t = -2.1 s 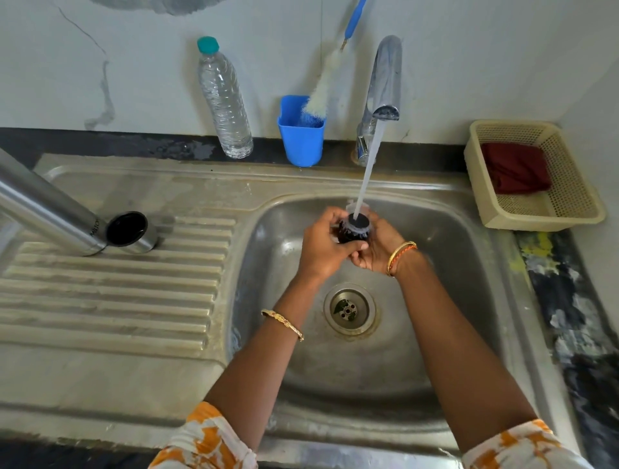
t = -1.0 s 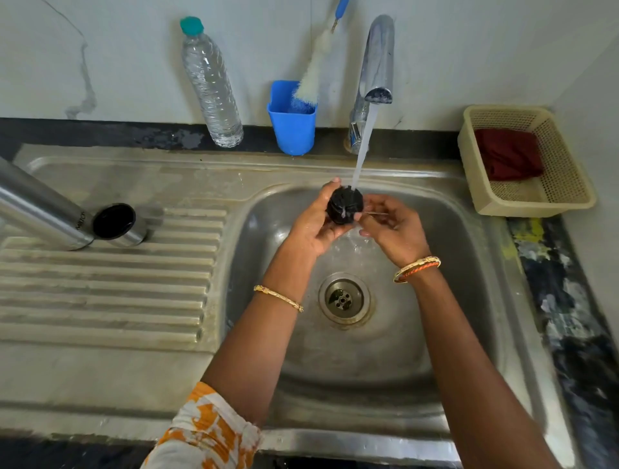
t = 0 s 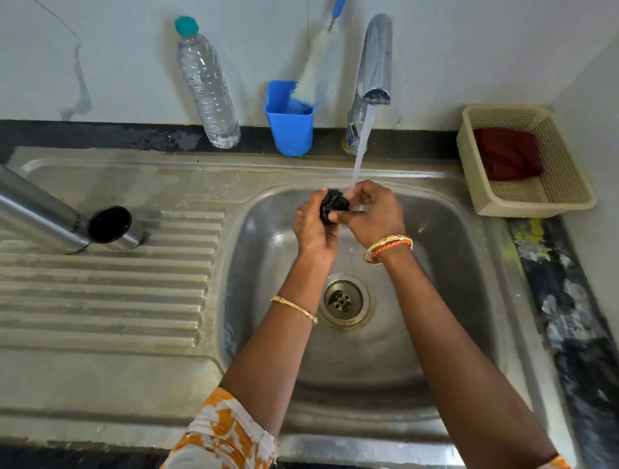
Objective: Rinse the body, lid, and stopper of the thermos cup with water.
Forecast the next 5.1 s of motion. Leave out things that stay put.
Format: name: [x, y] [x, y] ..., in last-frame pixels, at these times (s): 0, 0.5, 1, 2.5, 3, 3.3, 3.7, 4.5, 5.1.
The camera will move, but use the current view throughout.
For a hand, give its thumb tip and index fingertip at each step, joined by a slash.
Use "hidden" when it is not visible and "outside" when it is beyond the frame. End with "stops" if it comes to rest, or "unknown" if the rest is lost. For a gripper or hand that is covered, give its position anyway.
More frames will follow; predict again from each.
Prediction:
black thermos stopper: [334, 206] [341, 198] [349, 201] [341, 234] [364, 277] [361, 272] [340, 271] [101, 272] [95, 269]
left hand: [328, 190]/[328, 194] [338, 185]/[345, 183] [347, 180]/[342, 183] [341, 209]/[343, 224] [326, 267]/[320, 281] [313, 298]/[308, 271] [294, 288]/[294, 273] [61, 296]/[70, 282] [58, 289]/[67, 277]
right hand: [332, 214]/[345, 198] [344, 213]/[352, 196] [357, 199]/[367, 194] [339, 252]/[337, 220] [345, 293]/[363, 264] [349, 289]/[370, 267] [328, 262]/[341, 265] [70, 288]/[100, 265] [70, 284]/[96, 258]

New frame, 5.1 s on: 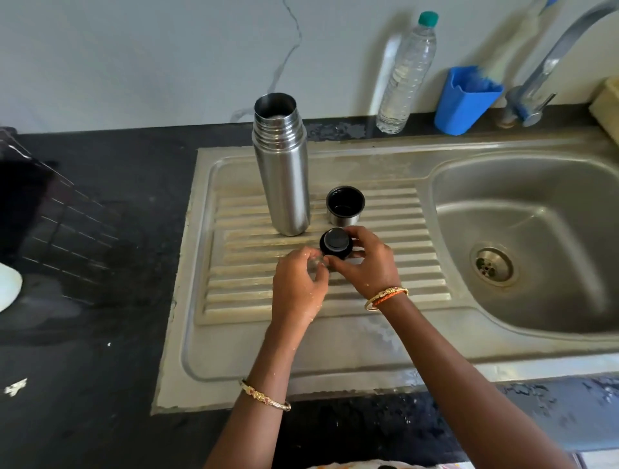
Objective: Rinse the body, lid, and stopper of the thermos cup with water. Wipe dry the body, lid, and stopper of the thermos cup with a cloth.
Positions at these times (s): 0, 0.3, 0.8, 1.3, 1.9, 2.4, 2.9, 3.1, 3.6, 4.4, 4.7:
red cloth: outside outside outside outside outside outside outside outside outside [541, 242] [431, 248]
left hand: [320, 261]/[319, 252] [316, 268]/[315, 257] [386, 276]/[384, 262] [529, 274]/[510, 251] [537, 255]/[517, 236] [600, 170]/[585, 154] outside outside outside [468, 233]/[465, 223] [345, 191]/[334, 152]
right hand: [326, 257]/[341, 232] [341, 260]/[355, 231] [433, 270]/[430, 269] [558, 273]/[552, 261] [592, 266]/[581, 246] outside outside outside outside [537, 238]/[530, 234] [431, 244]/[426, 240]

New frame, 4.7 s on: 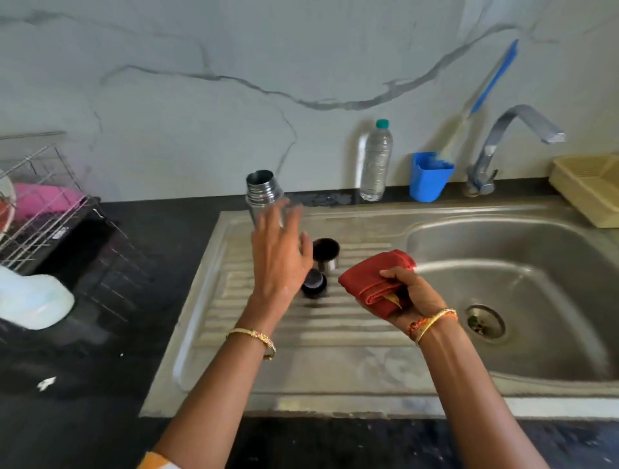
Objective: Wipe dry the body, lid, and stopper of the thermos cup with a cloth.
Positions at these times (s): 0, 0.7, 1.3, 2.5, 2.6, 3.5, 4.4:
steel thermos body: [265, 208] [287, 205] [418, 261] [568, 270] [579, 269] [545, 267] [509, 252]
red cloth: [377, 280] [379, 261] [570, 306] outside outside outside [604, 207]
left hand: [304, 232]/[296, 205] [311, 192]/[292, 168] [413, 250]/[406, 247] [610, 259]/[585, 234] outside/[601, 236] outside/[558, 219] [565, 273]/[536, 225]
right hand: [376, 276]/[375, 274] [377, 258]/[375, 256] [566, 298]/[561, 299] [612, 239]/[601, 195] [618, 237]/[603, 189] outside [603, 232]/[571, 205]

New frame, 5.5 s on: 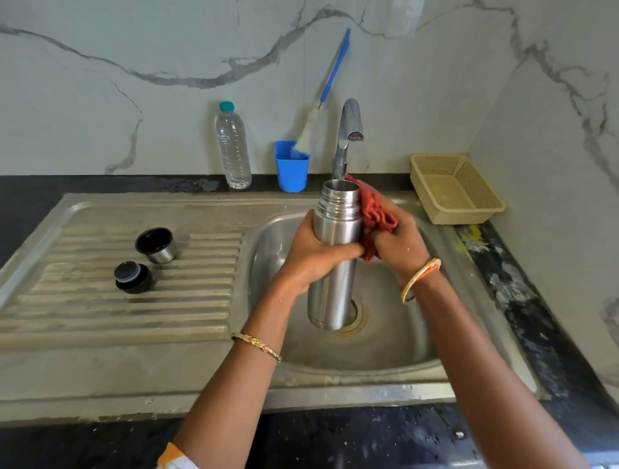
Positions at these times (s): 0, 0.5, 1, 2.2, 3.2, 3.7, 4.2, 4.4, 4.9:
steel thermos body: [336, 256] [337, 257] [316, 231] [302, 250] [307, 234] [330, 245] [320, 243] [313, 247] [294, 231]
red cloth: [373, 213] [365, 197] [346, 264] [352, 270] [354, 235] [307, 236] [392, 247] [381, 267] [360, 255]
left hand: [359, 253]/[341, 220] [362, 217]/[344, 210] [302, 181]/[312, 193] [274, 221]/[287, 226] [302, 208]/[295, 211] [270, 219]/[309, 223] [284, 222]/[292, 230] [294, 217]/[288, 224] [295, 214]/[284, 205]
right hand: [366, 237]/[353, 187] [356, 213]/[348, 167] [356, 278]/[344, 241] [353, 297]/[333, 263] [365, 265]/[360, 212] [288, 256]/[275, 234] [390, 272]/[392, 226] [376, 282]/[382, 252] [358, 271]/[363, 244]

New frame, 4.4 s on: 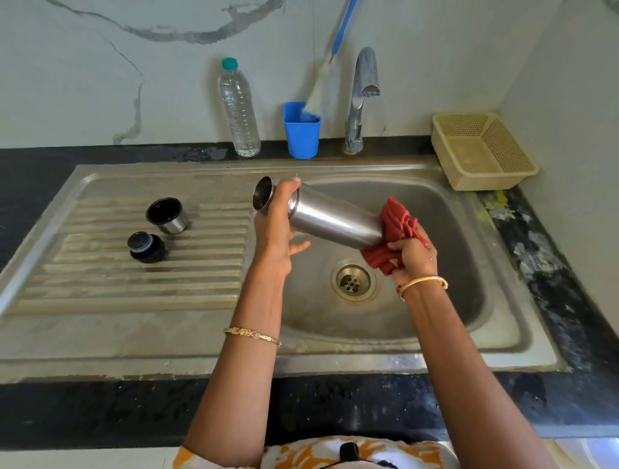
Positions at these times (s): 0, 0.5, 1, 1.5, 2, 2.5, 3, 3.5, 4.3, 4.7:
steel thermos body: [323, 215] [303, 198] [303, 199] [275, 195] [262, 199] [270, 198] [258, 204] [241, 185] [243, 193] [275, 225]
red cloth: [396, 236] [374, 223] [297, 173] [309, 177] [340, 195] [331, 205] [317, 250] [309, 249] [279, 208] [250, 192]
left hand: [302, 183]/[297, 192] [302, 179]/[292, 171] [274, 138]/[285, 165] [233, 164]/[255, 183] [212, 180]/[237, 197] [214, 180]/[245, 201] [220, 151]/[227, 157] [247, 144]/[257, 132] [206, 136]/[227, 159] [228, 158]/[248, 180]
right hand: [390, 252]/[397, 221] [372, 240]/[377, 212] [290, 197]/[275, 157] [311, 201]/[291, 172] [343, 223]/[330, 184] [329, 226]/[309, 207] [321, 257]/[319, 214] [326, 248]/[309, 226] [280, 241]/[257, 208] [241, 214]/[228, 186]

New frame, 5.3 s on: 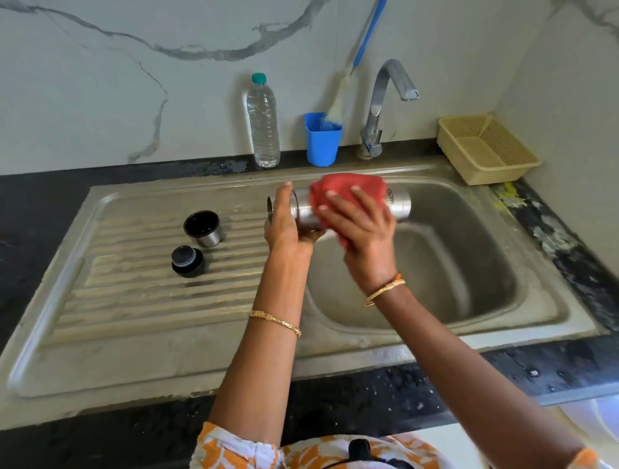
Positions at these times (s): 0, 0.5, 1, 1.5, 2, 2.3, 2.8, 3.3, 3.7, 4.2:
steel thermos body: [339, 206] [332, 181] [342, 190] [308, 215] [319, 201] [314, 205] [315, 197] [317, 201] [324, 211] [326, 213]
red cloth: [347, 198] [396, 179] [356, 231] [388, 221] [376, 186] [358, 194] [371, 200] [364, 216] [378, 201] [397, 227]
left hand: [295, 181]/[301, 198] [281, 194]/[301, 199] [281, 187]/[292, 200] [268, 181]/[268, 194] [302, 183]/[320, 190] [309, 188]/[342, 193] [299, 173]/[321, 186] [301, 176]/[326, 192] [312, 174]/[325, 195] [313, 168]/[324, 186]
right hand: [338, 223]/[322, 204] [388, 207]/[402, 167] [358, 229]/[369, 207] [384, 232]/[389, 200] [385, 212]/[367, 189] [363, 229]/[340, 212] [376, 234]/[351, 215] [368, 251]/[344, 237] [385, 228]/[362, 206] [409, 248]/[397, 210]

